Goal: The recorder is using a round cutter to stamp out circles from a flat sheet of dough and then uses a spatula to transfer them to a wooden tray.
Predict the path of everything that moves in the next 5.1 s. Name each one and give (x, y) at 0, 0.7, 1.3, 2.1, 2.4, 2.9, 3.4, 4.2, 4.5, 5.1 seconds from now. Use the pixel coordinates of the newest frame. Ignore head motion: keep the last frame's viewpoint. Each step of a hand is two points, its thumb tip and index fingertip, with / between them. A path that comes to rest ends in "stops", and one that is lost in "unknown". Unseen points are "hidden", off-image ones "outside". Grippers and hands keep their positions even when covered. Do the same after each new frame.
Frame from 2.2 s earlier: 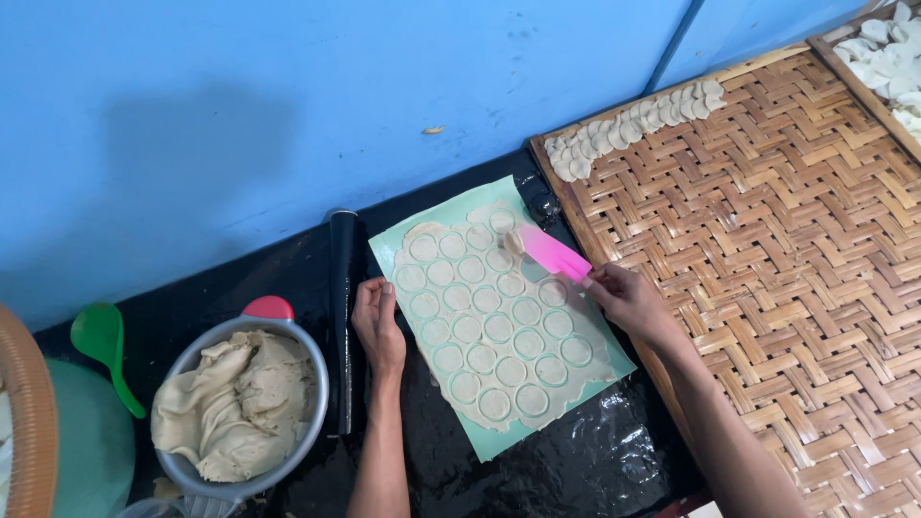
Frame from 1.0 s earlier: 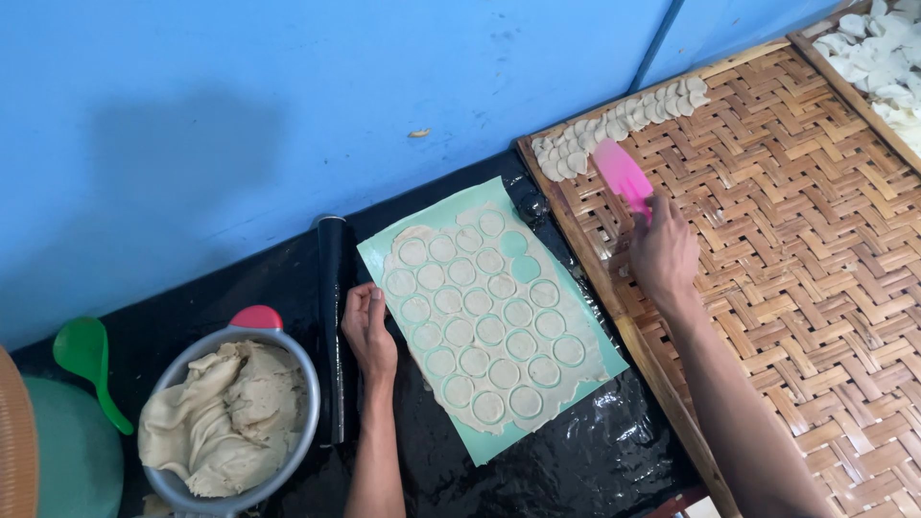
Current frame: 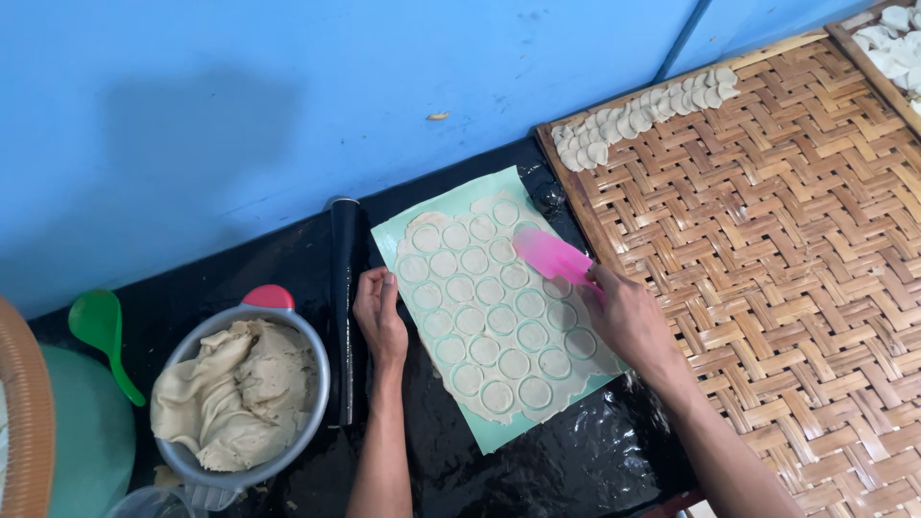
pink spatula: (555, 258) (539, 258) (645, 171) (573, 240) (561, 268) (563, 277) (549, 285) (653, 162) (661, 160) (536, 278)
dough circle: (502, 250) (496, 243) (617, 142) (599, 150) hidden hidden hidden hidden hidden hidden
dough circle: (514, 276) (514, 276) (514, 276) (514, 276) (514, 276) (514, 276) (509, 275) (621, 139) (619, 142) hidden
right hand: (579, 291)/(591, 282) (579, 288)/(579, 291) (657, 202)/(666, 206) (608, 271)/(616, 259) (590, 302)/(603, 292) (592, 310)/(603, 298) (591, 313)/(592, 304) (664, 194)/(674, 196) (676, 195)/(688, 193) (570, 309)/(579, 298)

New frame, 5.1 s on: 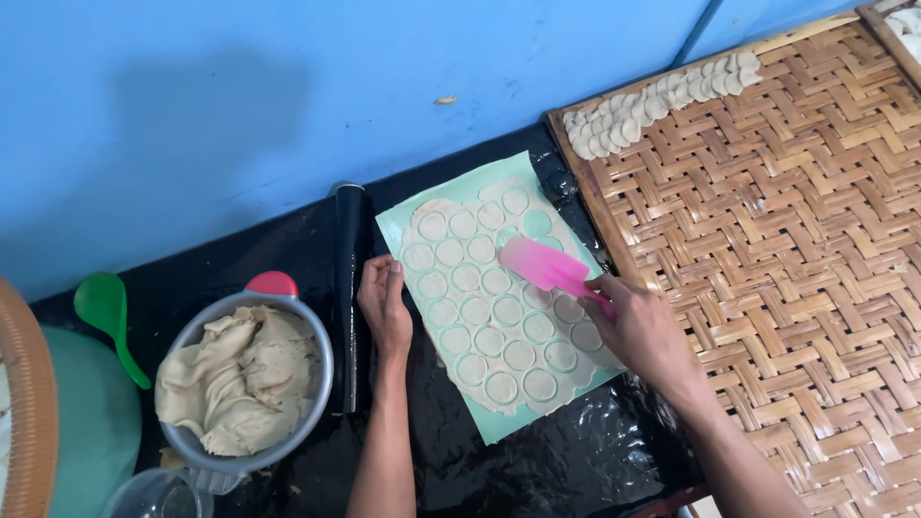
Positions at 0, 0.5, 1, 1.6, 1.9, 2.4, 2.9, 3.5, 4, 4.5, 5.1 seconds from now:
pink spatula: (547, 268) (547, 277) (537, 283) (669, 179) (686, 146) (694, 145) (660, 187) (628, 275) (613, 280) (674, 204) (696, 135)
dough circle: (495, 281) (495, 281) (494, 274) (635, 149) (655, 117) (646, 125) hidden hidden hidden hidden hidden
dough circle: (571, 276) (571, 276) (571, 276) (571, 276) (571, 276) (571, 276) (571, 276) (571, 276) (566, 273) (640, 179) (666, 109)
left hand: (394, 265)/(399, 260) (394, 263)/(399, 259) (395, 262)/(399, 260) (397, 265)/(400, 261) (398, 265)/(401, 261) (392, 268)/(398, 254) (383, 249)/(393, 253) (395, 241)/(401, 250) (396, 239)/(402, 249) (399, 240)/(404, 246) (404, 241)/(409, 249)
right hand: (581, 300)/(590, 289) (587, 309)/(591, 289) (578, 313)/(576, 311) (689, 223)/(681, 228) (700, 179)/(709, 181) (710, 190)/(722, 180) (693, 229)/(700, 221) (663, 313)/(674, 303) (651, 323)/(657, 305) (693, 253)/(687, 251) (706, 172)/(717, 168)

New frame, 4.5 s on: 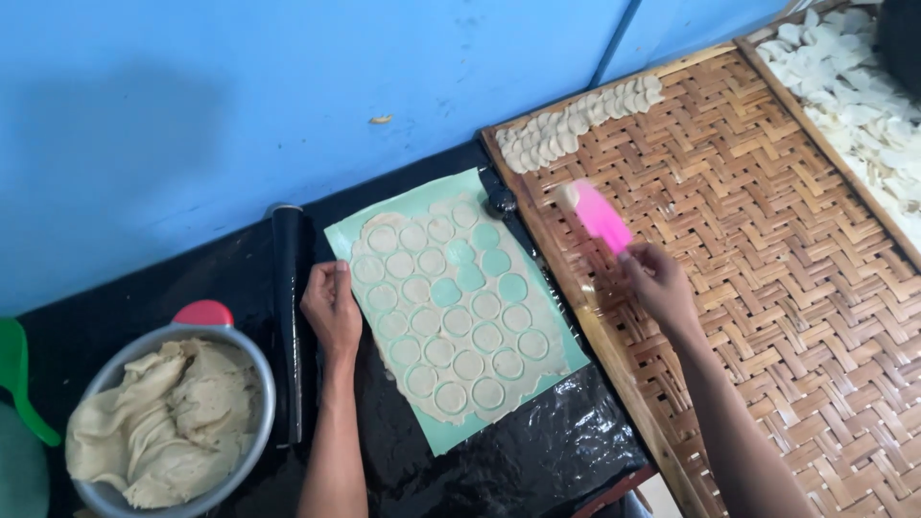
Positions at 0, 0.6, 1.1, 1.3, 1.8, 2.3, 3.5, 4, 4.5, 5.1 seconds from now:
pink spatula: (602, 217) (614, 155) (589, 174) (497, 256) (487, 257) (487, 264) (627, 149) (641, 148) (532, 252) (532, 242)
green mat with stamped dough sheet: (456, 309) (456, 309) (456, 309) (460, 308) (464, 310) (464, 310) (464, 310) (464, 310) (476, 322) (477, 329)
dough circle: (570, 196) (588, 132) hidden hidden hidden hidden hidden hidden hidden hidden
dough circle: (432, 262) (432, 262) (432, 262) (432, 262) (432, 262) (432, 262) (601, 126) (597, 125) hidden hidden
left hand: (342, 265)/(347, 271) (346, 265)/(352, 274) (345, 263)/(351, 267) (342, 262)/(341, 250) (346, 262)/(347, 255) (346, 263)/(348, 256) (352, 261)/(353, 254) (351, 262)/(353, 254) (357, 258)/(365, 261) (349, 265)/(371, 261)
right hand: (621, 261)/(616, 260) (626, 187)/(634, 184) (608, 222)/(614, 209) (532, 291)/(538, 276) (520, 292)/(526, 280) (517, 296)/(526, 287) (639, 180)/(649, 185) (654, 186)/(667, 178) (558, 290)/(567, 275) (550, 280)/(560, 268)

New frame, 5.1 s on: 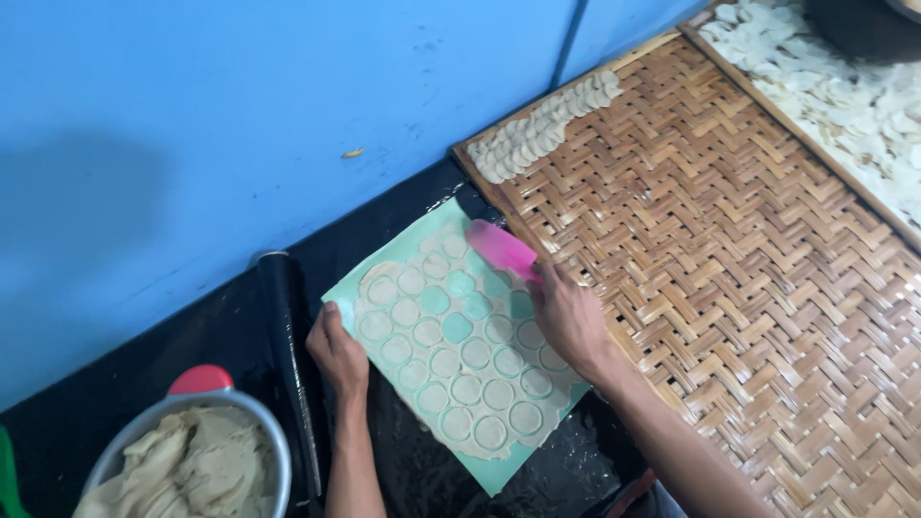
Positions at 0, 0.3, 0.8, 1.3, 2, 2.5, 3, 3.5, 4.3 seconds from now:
pink spatula: (505, 250) (503, 254) (525, 268) (510, 265) (496, 273) (563, 184) (584, 141) (585, 150) (479, 285)
green mat with stamped dough sheet: (468, 344) (459, 343) (469, 362) (476, 364) (475, 366) (468, 364) stops
dough circle: (455, 246) (455, 246) (455, 246) (455, 246) (462, 263) (540, 161) (563, 121) hidden hidden
left hand: (329, 306)/(351, 297) (318, 306)/(344, 295) (325, 313)/(348, 315) (322, 318)/(343, 324) (321, 320)/(343, 324) (319, 319)/(342, 323) (318, 320)/(342, 329) (317, 319)/(339, 323) (314, 317)/(334, 330)
right hand: (529, 285)/(537, 271) (529, 286)/(537, 272) (553, 304)/(559, 291) (537, 303)/(547, 291) (536, 299)/(535, 294) (587, 221)/(586, 224) (598, 169)/(605, 173) (603, 186)/(614, 181) (516, 317)/(520, 300)

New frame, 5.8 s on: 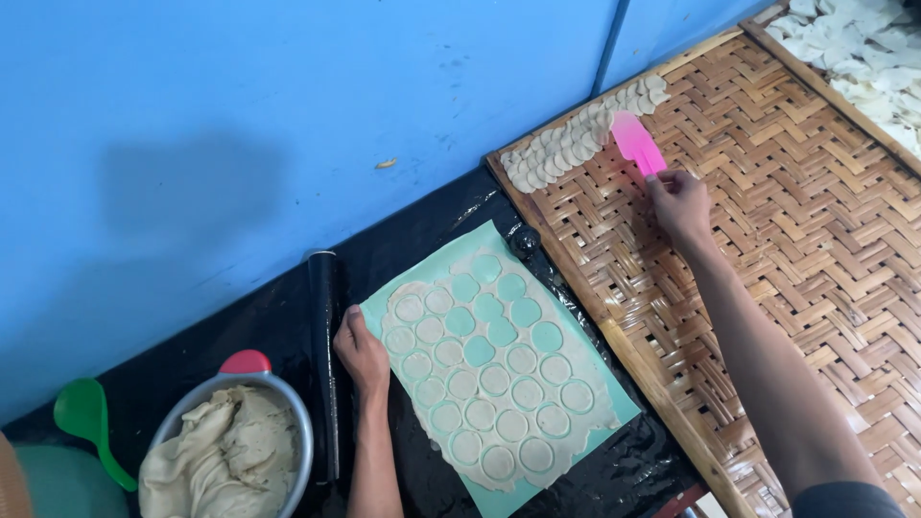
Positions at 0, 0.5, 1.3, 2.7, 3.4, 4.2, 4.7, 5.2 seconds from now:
pink spatula: (638, 145) (649, 149) (489, 302) (471, 301) (648, 149) (664, 144) (568, 222) (463, 318)
dough circle: (437, 301) (437, 301) (437, 301) (426, 294) (625, 125) hidden hidden hidden
right hand: (650, 177)/(656, 180) (664, 181)/(676, 175) (527, 336)/(532, 319) (510, 330)/(512, 330) (660, 182)/(669, 184) (680, 183)/(693, 174) (596, 263)/(604, 248) (499, 349)/(507, 334)

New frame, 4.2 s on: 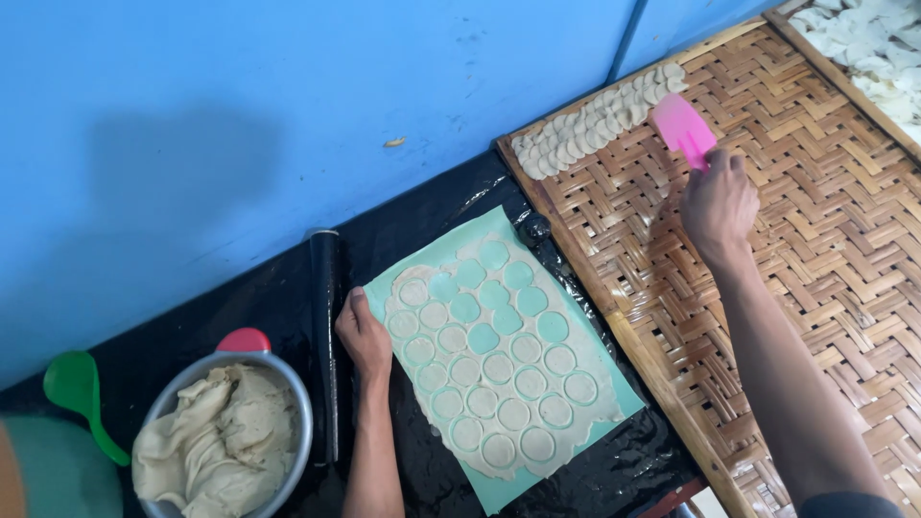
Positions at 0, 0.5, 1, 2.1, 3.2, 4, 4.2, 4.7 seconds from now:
pink spatula: (685, 131) (583, 209) (473, 302) (469, 310) (676, 125) (681, 124) (558, 213) (457, 297)
dough circle: (433, 315) (433, 315) (433, 315) (431, 306) (658, 97) hidden hidden hidden
right hand: (699, 172)/(713, 163) (610, 252)/(619, 236) (509, 335)/(518, 320) (512, 335)/(513, 322) (686, 161)/(693, 163) (695, 166)/(706, 157) (587, 253)/(597, 243) (497, 328)/(502, 314)

